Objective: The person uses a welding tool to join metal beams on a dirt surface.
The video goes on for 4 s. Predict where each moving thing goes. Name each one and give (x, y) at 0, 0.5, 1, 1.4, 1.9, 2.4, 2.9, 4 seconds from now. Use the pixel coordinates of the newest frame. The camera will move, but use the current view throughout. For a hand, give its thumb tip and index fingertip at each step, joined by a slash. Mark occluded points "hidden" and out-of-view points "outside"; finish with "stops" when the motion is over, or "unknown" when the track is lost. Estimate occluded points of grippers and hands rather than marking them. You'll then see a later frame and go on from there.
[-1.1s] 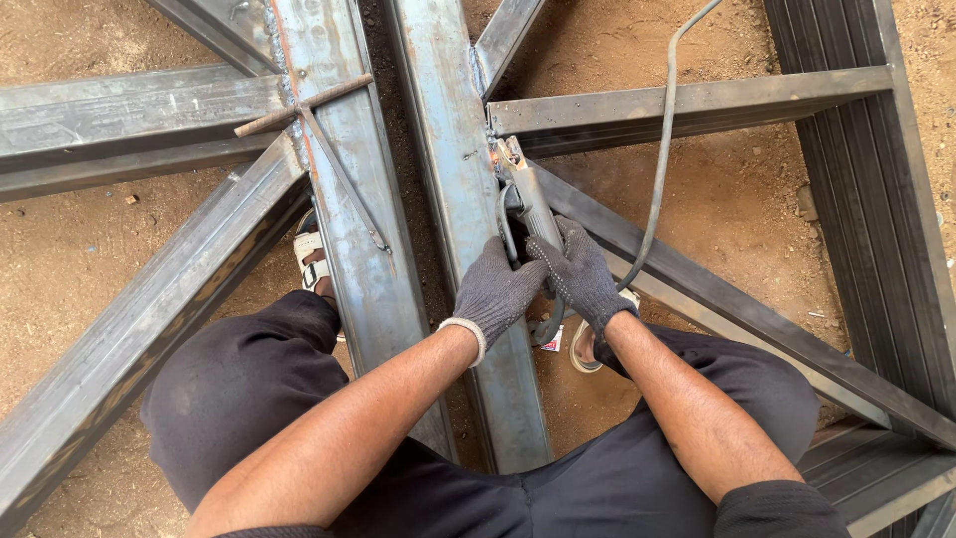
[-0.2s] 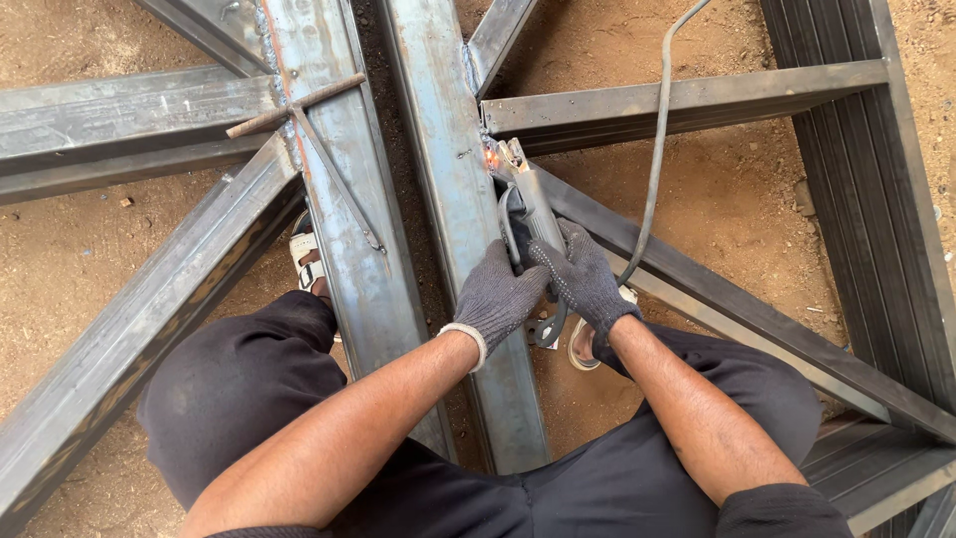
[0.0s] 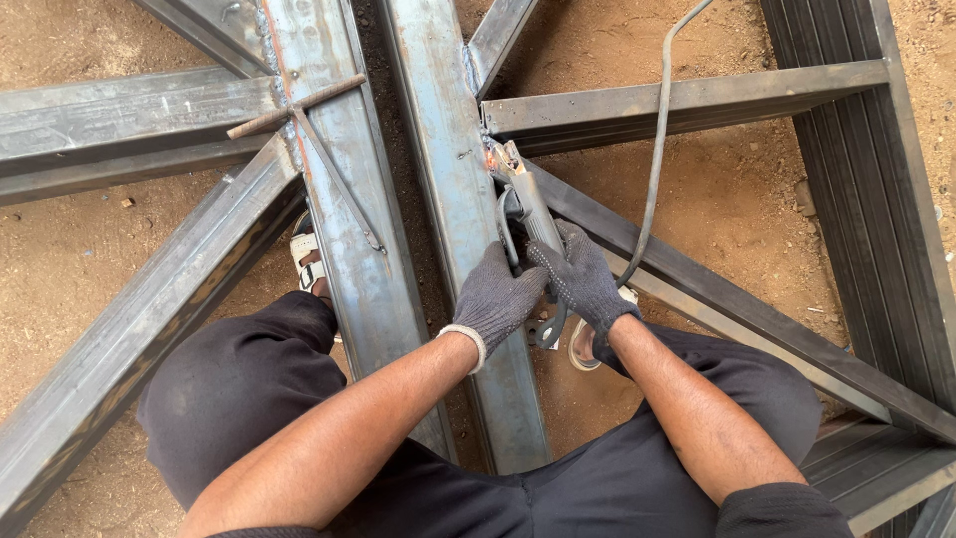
left hand: (544, 269)/(515, 265) (542, 270)/(524, 267) (543, 271)/(519, 259) (544, 272)/(515, 267) (543, 271)/(523, 267) (545, 275)/(515, 264) (544, 277)/(515, 270) (564, 220)/(556, 235)
right hand: (530, 247)/(547, 230) (530, 249)/(551, 229) (537, 243)/(559, 224) (530, 247)/(544, 231) (528, 248)/(547, 226) (534, 250)/(548, 231) (530, 251)/(537, 246) (557, 337)/(562, 251)

